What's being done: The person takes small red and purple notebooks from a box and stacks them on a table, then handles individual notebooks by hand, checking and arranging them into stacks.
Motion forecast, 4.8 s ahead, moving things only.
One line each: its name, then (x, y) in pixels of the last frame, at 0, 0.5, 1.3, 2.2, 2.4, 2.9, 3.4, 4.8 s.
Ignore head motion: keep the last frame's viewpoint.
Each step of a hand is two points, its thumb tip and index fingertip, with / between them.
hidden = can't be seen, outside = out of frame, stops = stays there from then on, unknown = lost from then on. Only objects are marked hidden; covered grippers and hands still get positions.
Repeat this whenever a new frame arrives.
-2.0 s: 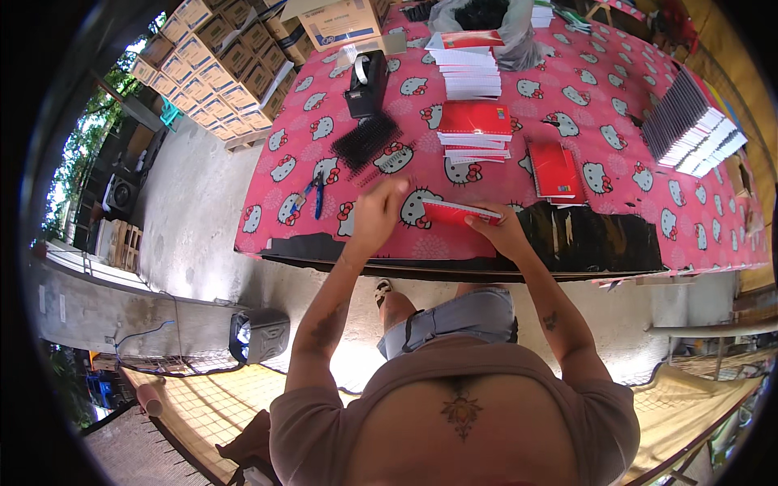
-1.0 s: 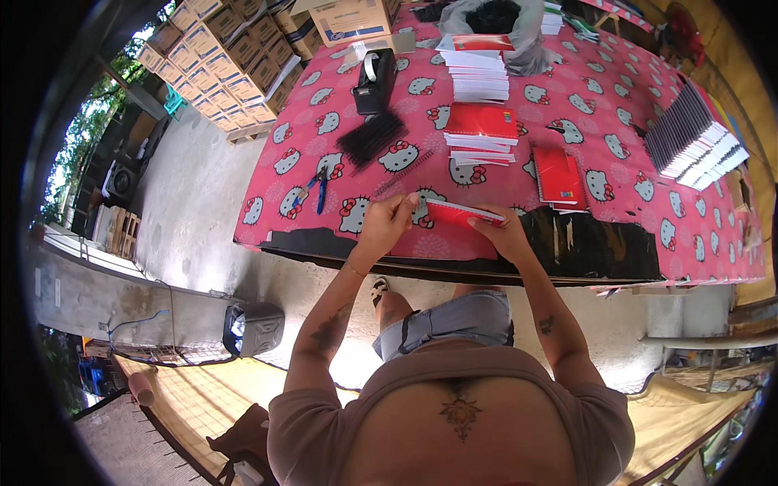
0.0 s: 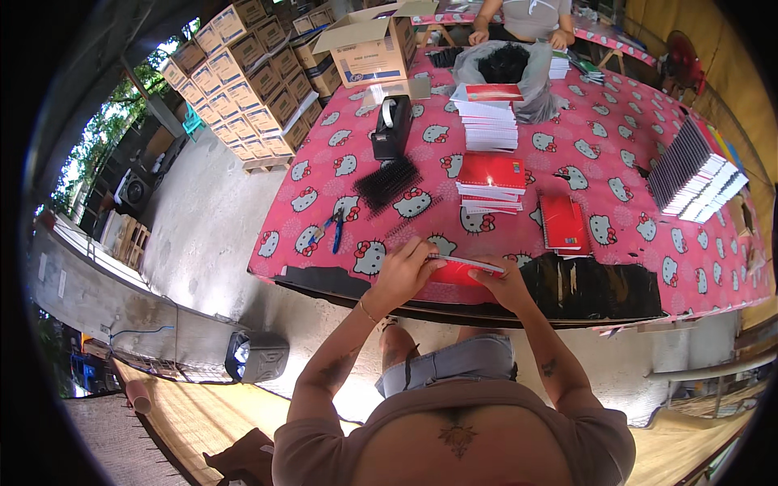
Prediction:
small red notebook: (463, 271) (475, 267) (472, 272) (473, 280) (476, 283) (482, 278) (562, 219) (565, 215)
small red notebook: (492, 170) (492, 170) (492, 170) (492, 170) (492, 170) (492, 170) (492, 167) (485, 249)
black spiral binding coil: (411, 253) (432, 245) (447, 260) (472, 270) (475, 267) (478, 263) (542, 219) hidden
left hand: (440, 268)/(435, 246) (467, 293)/(445, 250) (481, 302)/(469, 257) (491, 296)/(486, 260) (486, 274)/(486, 261) (490, 276)/(486, 269) (491, 182)/(492, 166) (465, 252)/(474, 232)
right hand: (471, 271)/(470, 260) (474, 272)/(473, 263) (476, 278)/(472, 262) (474, 283)/(469, 266) (500, 276)/(494, 262) (503, 275)/(503, 265) (572, 222)/(580, 199) (502, 249)/(515, 223)

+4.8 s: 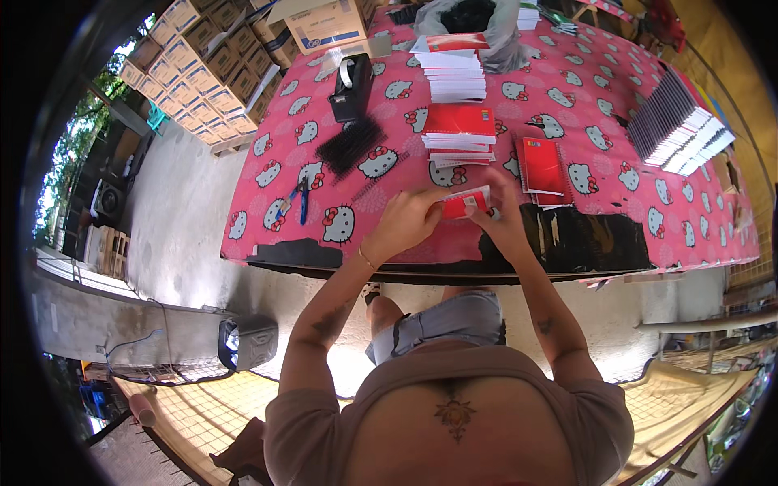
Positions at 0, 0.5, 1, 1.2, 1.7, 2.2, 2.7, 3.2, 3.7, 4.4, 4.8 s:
small red notebook: (459, 204) (451, 208) (452, 208) (449, 210) (452, 211) (449, 216) (452, 219) (450, 228) stops
black spiral binding coil: (378, 181) (378, 181) (388, 166) (391, 205) (393, 201) (385, 193) (385, 190) (397, 204) (400, 207) (439, 219) (443, 215)
left hand: (437, 209)/(445, 188) (432, 214)/(437, 187) (398, 170)/(401, 156) (403, 205)/(404, 196) (408, 201)/(406, 193) (434, 234)/(410, 192) (438, 232)/(410, 189) (441, 223)/(416, 176) (460, 228)/(438, 181) (469, 237)/(460, 204) (466, 226)/(463, 214)
right hand: (477, 203)/(489, 174) (462, 211)/(465, 194) (465, 214)/(463, 201) (463, 214)/(460, 203) (463, 215)/(459, 202) (459, 217)/(457, 205) (454, 220)/(449, 207) (453, 228)/(445, 214) (452, 229)/(443, 212) (454, 234)/(446, 216) (482, 221)/(474, 214)

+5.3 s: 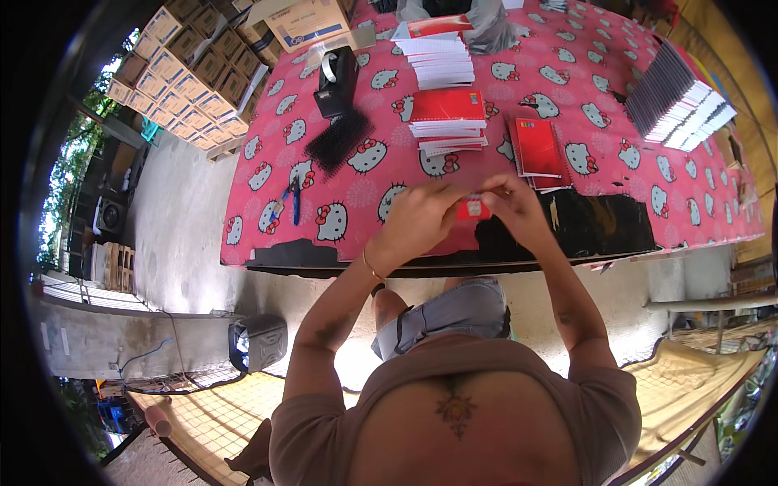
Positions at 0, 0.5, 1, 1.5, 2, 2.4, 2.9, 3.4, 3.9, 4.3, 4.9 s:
small red notebook: (459, 208) (537, 141) stops
small red notebook: (447, 104) (447, 105) (451, 202) (448, 207) (446, 205) (445, 206) (433, 212) (433, 205) (440, 210) (444, 217) (441, 217)
black spiral binding coil: (455, 194) (517, 144) hidden hidden hidden hidden hidden hidden hidden hidden hidden
black spiral binding coil: hidden hidden (335, 146) (374, 189) (381, 204) (389, 197) (387, 196) (383, 185) (397, 189) (400, 195) (390, 200)
left hand: (463, 211)/(466, 192) (439, 126)/(443, 115) (364, 143)/(360, 137) (389, 187)/(389, 174) (395, 202)/(394, 193) (400, 202)/(397, 186) (402, 201)/(396, 189) (398, 190)/(390, 172) (429, 228)/(400, 181) (440, 226)/(408, 173) (457, 236)/(429, 188)
right hand: (485, 199)/(484, 189) (524, 173)/(532, 141) (467, 202)/(474, 187) (460, 209)/(454, 195) (459, 209)/(454, 194) (460, 212)/(454, 197) (449, 214)/(441, 196) (447, 208)/(442, 189) (445, 214)/(441, 194) (447, 216)/(441, 195) (449, 222)/(438, 205)

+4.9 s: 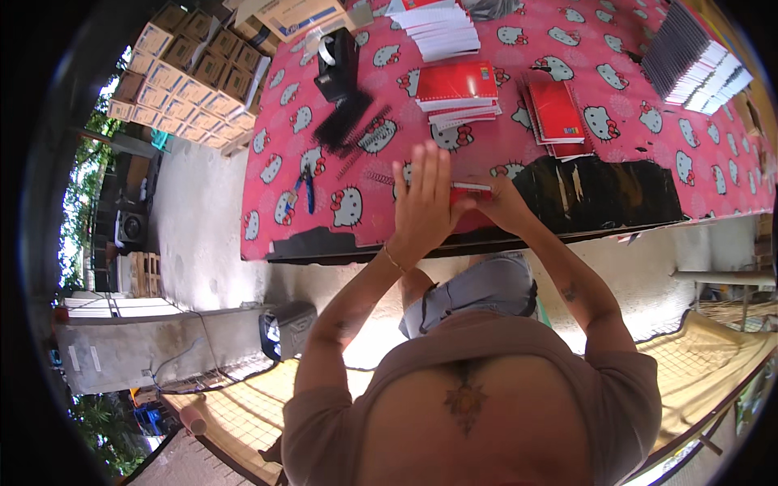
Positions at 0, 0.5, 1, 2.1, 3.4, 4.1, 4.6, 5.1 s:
small red notebook: (457, 196) (455, 201) (453, 207) (513, 134) (557, 110) stops
small red notebook: (457, 81) (457, 81) (457, 81) (457, 81) (470, 177) stops
black spiral binding coil: (402, 182) (413, 193) (436, 199) (513, 127) hidden hidden hidden hidden
black spiral binding coil: hidden hidden hidden hidden (367, 142) (397, 176) (409, 177) (418, 167)
left hand: (475, 215)/(442, 166) (484, 220)/(450, 170) (479, 219)/(468, 184) (491, 143)/(486, 121) (383, 141)/(378, 133) (412, 168)/(408, 173) (427, 177)/(426, 163) (458, 196)/(426, 154)
right hand: (466, 201)/(453, 184) (465, 204)/(451, 185) (465, 211)/(455, 193) (510, 164)/(524, 119) (479, 179)/(474, 163) (480, 181)/(476, 168) (477, 189)/(473, 177) (473, 185)/(470, 171)

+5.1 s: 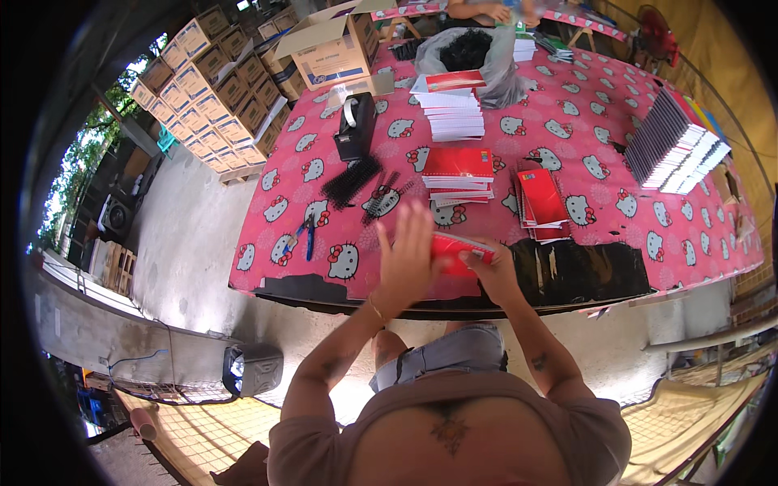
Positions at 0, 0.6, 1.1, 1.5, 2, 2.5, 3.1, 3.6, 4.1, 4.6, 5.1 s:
small red notebook: (459, 254) (454, 259) (452, 260) (451, 269) (449, 270) (450, 275) (490, 238) (537, 193) stops
small red notebook: (458, 163) (458, 163) (458, 163) (458, 163) (458, 163) (458, 163) (458, 163) (461, 163) (460, 252) (454, 255) (454, 254)
black spiral binding coil: (416, 234) (443, 237) (447, 242) (442, 253) (448, 260) (448, 260) (486, 225) (519, 195) hidden hidden hidden
black spiral binding coil: hidden hidden hidden hidden hidden hidden hidden hidden (376, 199) (394, 244) (393, 242)
left hand: (447, 265)/(424, 224) (460, 285)/(440, 239) (466, 283)/(446, 232) (479, 267)/(453, 216) (472, 276)/(462, 240) (464, 270)/(465, 258) (488, 235)/(493, 217) (449, 190)/(460, 174) (392, 197)/(387, 192) (400, 248)/(403, 239) (404, 240)/(403, 246)
right hand: (461, 256)/(460, 244) (465, 256)/(461, 241) (457, 263)/(460, 236) (460, 268)/(458, 245) (455, 274)/(451, 258) (481, 266)/(475, 253) (500, 242)/(497, 234) (507, 226)/(525, 189) (471, 256)/(477, 239) (466, 259)/(463, 248) (465, 259)/(464, 248)

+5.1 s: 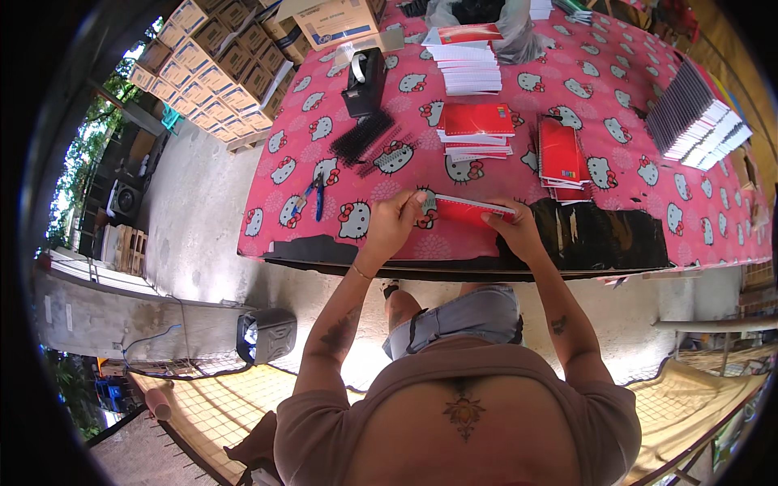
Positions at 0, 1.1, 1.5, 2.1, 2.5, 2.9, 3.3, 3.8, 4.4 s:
small red notebook: (472, 211) (473, 214) (469, 218) (478, 219) (483, 219) (470, 233) (470, 227) stops
black spiral binding coil: (408, 198) (422, 196) (417, 200) (425, 197) (426, 188) (428, 207) (432, 209) (427, 208) (426, 199)
left hand: (420, 197)/(419, 203) (439, 200)/(438, 184) (438, 213)/(433, 192) (467, 243)/(449, 196) (478, 224)/(454, 169) (474, 232)/(459, 193) (457, 225)/(457, 211) (477, 217)/(448, 164) (492, 234)/(475, 185)
right hand: (484, 217)/(482, 206) (484, 216)/(483, 206) (483, 216)/(482, 206) (486, 215)/(485, 207) (483, 217)/(483, 207) (472, 227)/(471, 213) (480, 227)/(475, 213) (473, 224)/(470, 206) (472, 228)/(469, 208)

